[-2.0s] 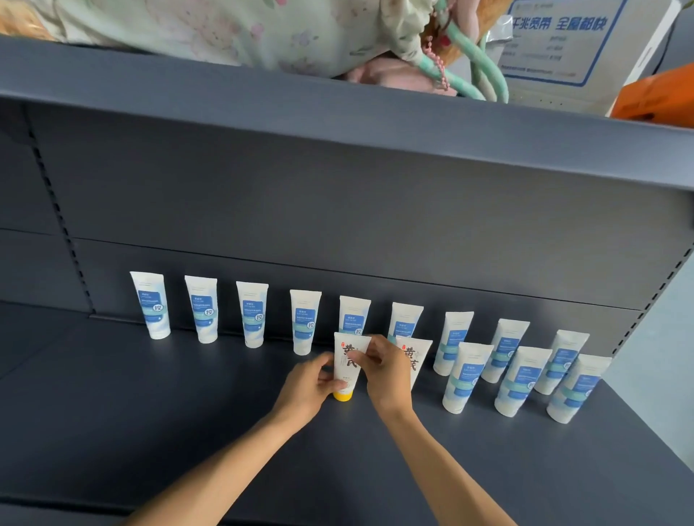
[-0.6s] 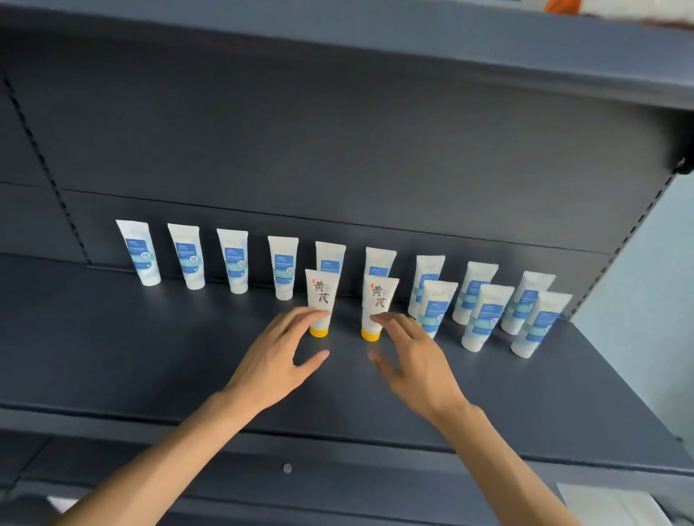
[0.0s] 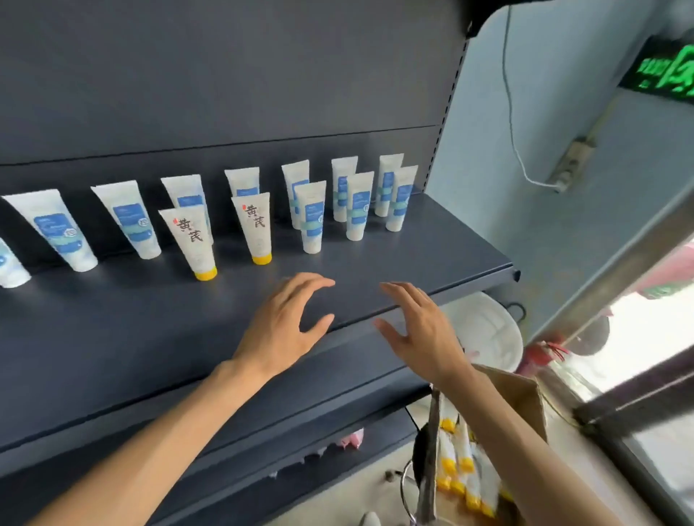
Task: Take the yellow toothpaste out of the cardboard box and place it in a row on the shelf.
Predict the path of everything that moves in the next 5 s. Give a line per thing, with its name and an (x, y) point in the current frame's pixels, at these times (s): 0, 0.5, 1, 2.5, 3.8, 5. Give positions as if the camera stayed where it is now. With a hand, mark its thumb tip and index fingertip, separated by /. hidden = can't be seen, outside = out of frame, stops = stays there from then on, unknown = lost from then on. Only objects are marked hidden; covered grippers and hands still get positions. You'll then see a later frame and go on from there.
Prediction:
white toothpaste tube with yellow cap: hidden (469, 437) (469, 437) (470, 442) (491, 333) (236, 302)
white toothpaste tube with yellow cap: hidden (450, 450) (450, 450) (454, 450) (437, 356) (128, 344)
left hand: (330, 316)/(331, 286) (455, 373)/(463, 350) (487, 419)/(488, 408) (457, 444)/(449, 437) (437, 358)/(431, 336) (125, 342)/(113, 324)
right hand: (374, 319)/(381, 284) (512, 382)/(518, 359) (545, 447)/(546, 437) (469, 459)/(477, 443) (481, 345)/(483, 339) (229, 312)/(227, 297)

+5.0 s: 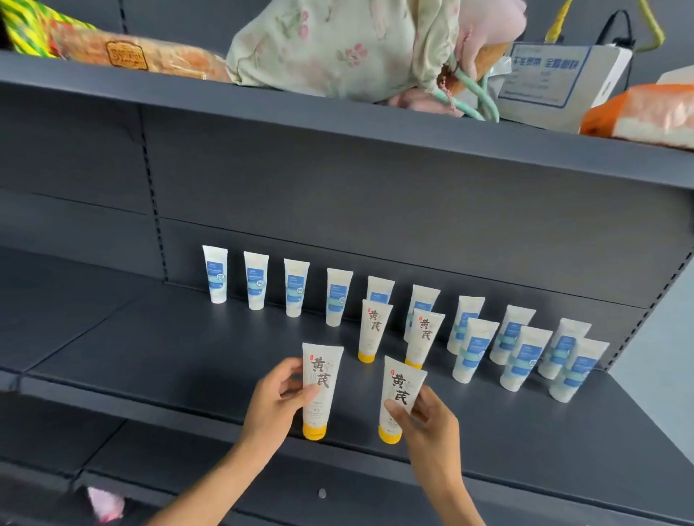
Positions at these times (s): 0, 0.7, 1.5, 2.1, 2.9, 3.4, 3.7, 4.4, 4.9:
white toothpaste tube with yellow cap: (398, 399) (342, 350) (337, 330) stops
white toothpaste tube with yellow cap: (319, 390) (289, 345) (272, 329) (278, 334) (275, 336) (280, 314) stops
left hand: (317, 388)/(317, 371) (286, 345)/(288, 326) (270, 330)/(274, 313) (277, 336)/(279, 317) (273, 358)/(274, 338) (278, 335)/(282, 315) (281, 336)/(285, 315) (280, 334)/(281, 315) (274, 332)/(276, 303)
right hand: (389, 405)/(392, 391) (334, 346)/(339, 336) (322, 324)/(328, 319) (319, 337)/(322, 328) (277, 326)/(276, 321) (282, 304)/(284, 306) (286, 304)/(289, 308) (286, 315)/(292, 310) (314, 339)/(318, 312)

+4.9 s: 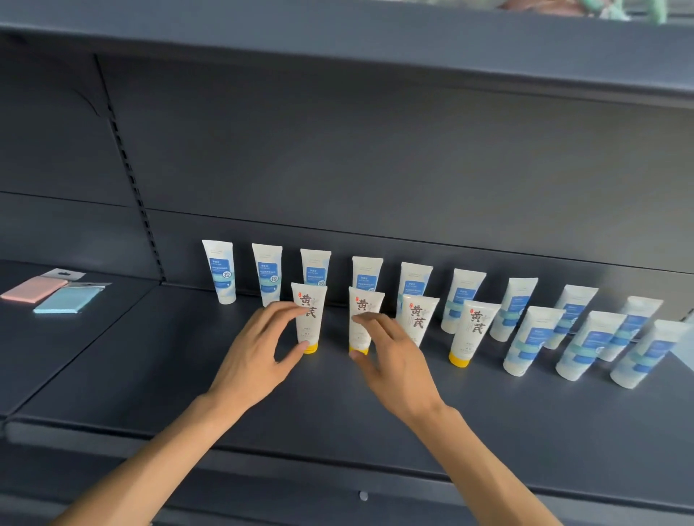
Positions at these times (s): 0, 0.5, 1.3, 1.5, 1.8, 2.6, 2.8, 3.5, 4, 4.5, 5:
left hand: (304, 344)/(302, 310) (412, 402)/(412, 357) outside outside outside outside outside outside outside outside (457, 525)/(451, 497)
right hand: (355, 350)/(356, 317) (460, 410)/(468, 365) outside outside outside outside outside outside outside outside outside

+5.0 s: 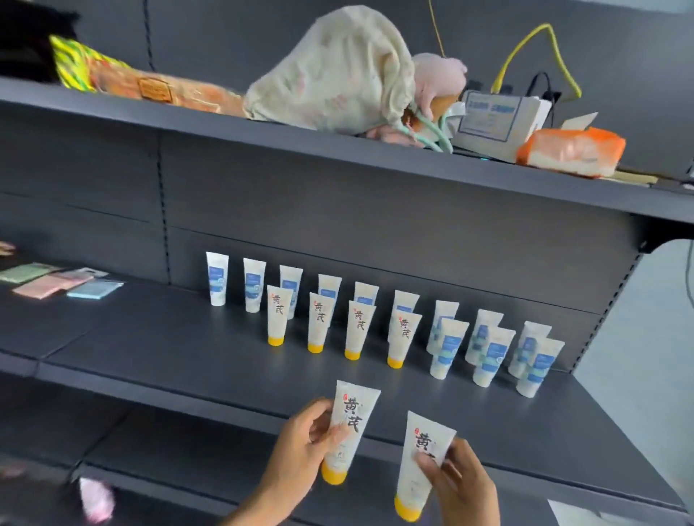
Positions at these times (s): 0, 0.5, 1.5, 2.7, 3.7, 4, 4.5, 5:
white toothpaste tube with yellow cap: (420, 466) (334, 402) (235, 314) (236, 305) stops
white toothpaste tube with yellow cap: (347, 432) (259, 400) (191, 316) (178, 317) (182, 309) (192, 300) (200, 299) (199, 298)
left hand: (347, 431)/(347, 414) (258, 399)/(261, 383) (189, 313)/(194, 302) (175, 314)/(181, 301) (179, 325)/(182, 310) (191, 315)/(194, 298) stops
right hand: (411, 469)/(420, 457) (330, 398)/(335, 386) (234, 306)/(235, 304) (232, 300)/(238, 293) (184, 293)/(182, 286) (194, 285)/(191, 282) (202, 284)/(205, 286) (204, 293)/(207, 290)

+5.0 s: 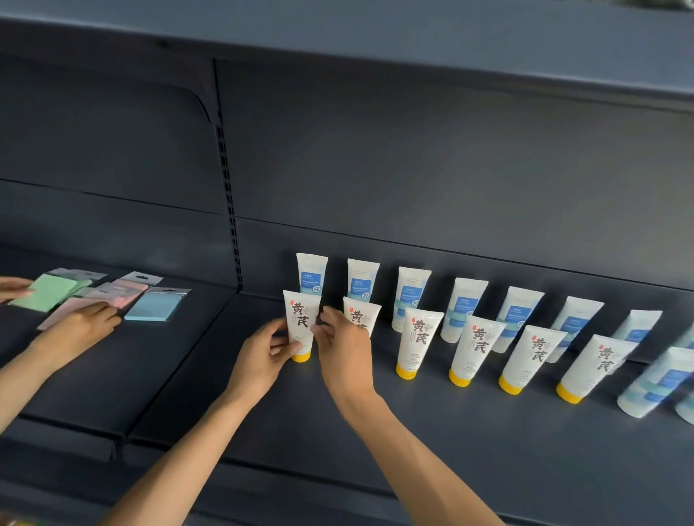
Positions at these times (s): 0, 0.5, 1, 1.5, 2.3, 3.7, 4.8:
left hand: (300, 347)/(296, 320) (344, 359)/(343, 327) (488, 419)/(486, 365) (643, 504)/(643, 455) outside outside unknown
right hand: (319, 325)/(317, 318) (408, 365)/(407, 333) (560, 429)/(555, 384) outside outside outside unknown

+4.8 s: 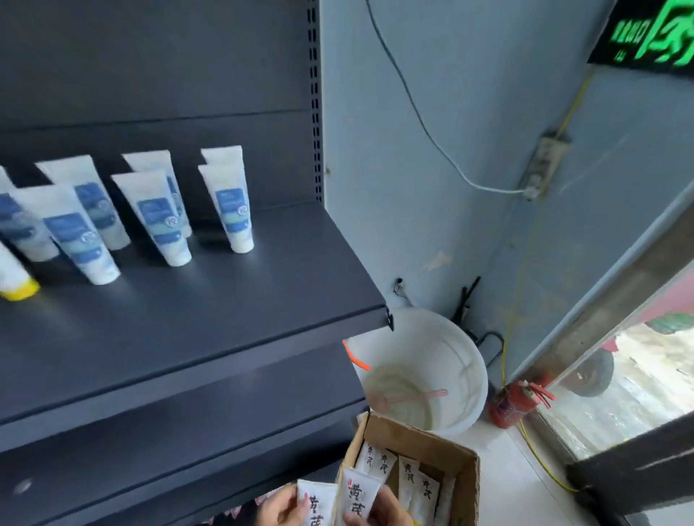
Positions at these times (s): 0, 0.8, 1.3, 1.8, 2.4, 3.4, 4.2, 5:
white toothpaste tube with yellow cap: hidden (177, 385) (223, 242) (239, 232) (233, 236) (232, 226) stops
white toothpaste tube with yellow cap: hidden (74, 413) (56, 303) (102, 281) (111, 286) (129, 276) (149, 242) (156, 250)

